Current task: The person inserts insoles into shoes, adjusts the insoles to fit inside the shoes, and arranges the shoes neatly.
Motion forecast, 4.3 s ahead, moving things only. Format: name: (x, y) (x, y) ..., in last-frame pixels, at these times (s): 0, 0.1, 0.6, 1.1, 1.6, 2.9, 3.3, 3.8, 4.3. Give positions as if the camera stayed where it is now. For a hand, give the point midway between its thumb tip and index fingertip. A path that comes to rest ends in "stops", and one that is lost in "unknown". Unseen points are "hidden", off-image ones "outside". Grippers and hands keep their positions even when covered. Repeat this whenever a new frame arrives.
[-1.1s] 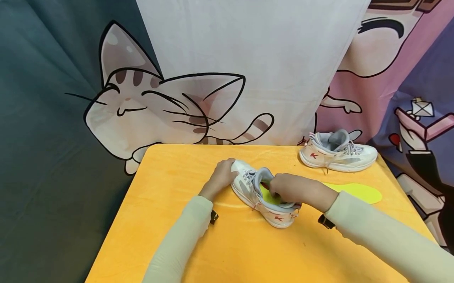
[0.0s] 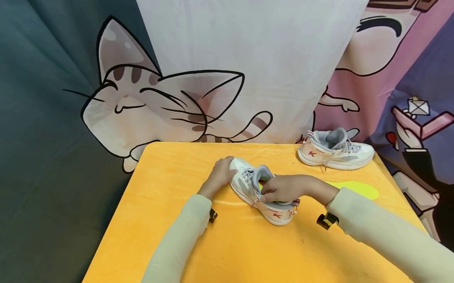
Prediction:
white sneaker: (260, 194) (259, 194) (259, 194) (262, 194) (262, 193) (259, 172) (257, 176) (258, 182) (258, 181)
yellow insole: (261, 188) (261, 187) (262, 191) (269, 195) (270, 195) (255, 181) (250, 181) stops
left hand: (235, 164) (235, 164) (234, 164) (241, 168) (257, 193) (250, 168) (249, 166) (250, 167) (240, 164)
right hand: (265, 203) (264, 203) (264, 203) (275, 184) (277, 181) (266, 186) (260, 191) (257, 196) (265, 194)

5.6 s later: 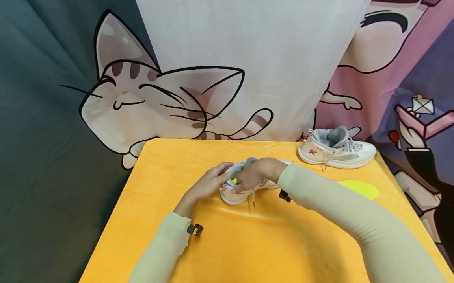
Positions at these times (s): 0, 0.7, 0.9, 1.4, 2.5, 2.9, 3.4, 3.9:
yellow insole: (235, 181) (234, 180) (234, 181) hidden (250, 181) (251, 181) (241, 181) (244, 179)
right hand: (234, 192) (239, 194) (242, 192) (231, 192) (230, 191) (231, 189) (245, 188) (264, 192)

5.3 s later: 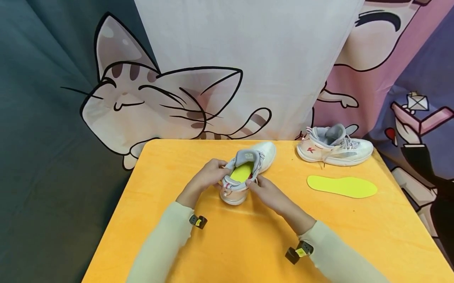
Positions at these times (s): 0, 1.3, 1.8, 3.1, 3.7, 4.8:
white sneaker: (248, 171) (215, 167) (203, 164) (199, 162) stops
yellow insole: (242, 172) (212, 166) (200, 162) (196, 163) stops
left hand: (232, 171) (201, 170) (189, 166) (182, 156) (217, 172) (243, 190)
right hand: (246, 178) (218, 169) (204, 169) (247, 163) (285, 173) (315, 138)

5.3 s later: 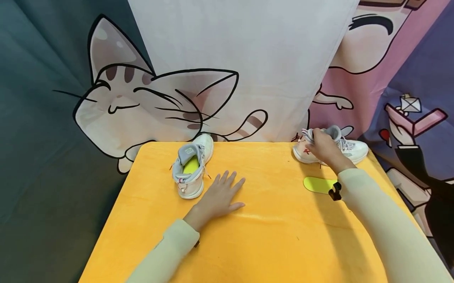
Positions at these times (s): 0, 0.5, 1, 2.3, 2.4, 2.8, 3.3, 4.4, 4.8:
white sneaker: (331, 147) (322, 148) (296, 162) (277, 178) (278, 178) (276, 178) (265, 178) (259, 181) (260, 181)
left hand: (245, 193) (246, 184) (249, 173) (260, 161) (262, 162) (265, 166) (253, 173) (263, 166) (262, 165)
right hand: (310, 141) (304, 147) (279, 169) (289, 169) (292, 170) (278, 173) (268, 171) (264, 181) (265, 182)

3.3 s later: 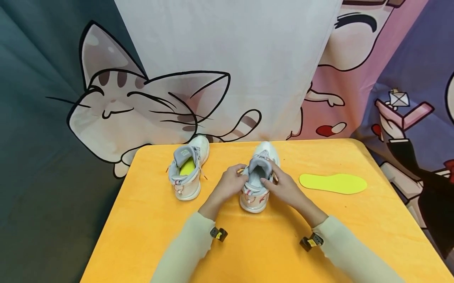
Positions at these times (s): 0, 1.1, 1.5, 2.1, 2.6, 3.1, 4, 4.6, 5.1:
left hand: (248, 172) (257, 165) (256, 164) (250, 153) (250, 153) (264, 163) (258, 155) (259, 156) (245, 161)
right hand: (262, 169) (259, 180) stops

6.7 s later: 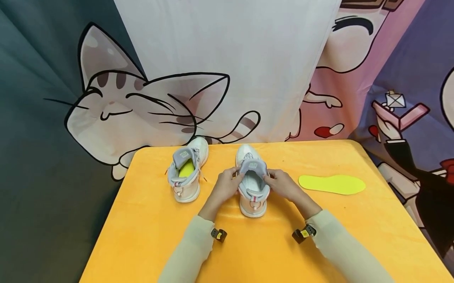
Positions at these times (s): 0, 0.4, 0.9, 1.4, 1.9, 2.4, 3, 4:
left hand: (244, 171) (247, 173) (249, 176) (249, 176) (242, 176) (234, 182) (227, 190) (230, 196)
right hand: (262, 178) (264, 179) (266, 181) (265, 176) (278, 179) (306, 181) (332, 188) (343, 192)

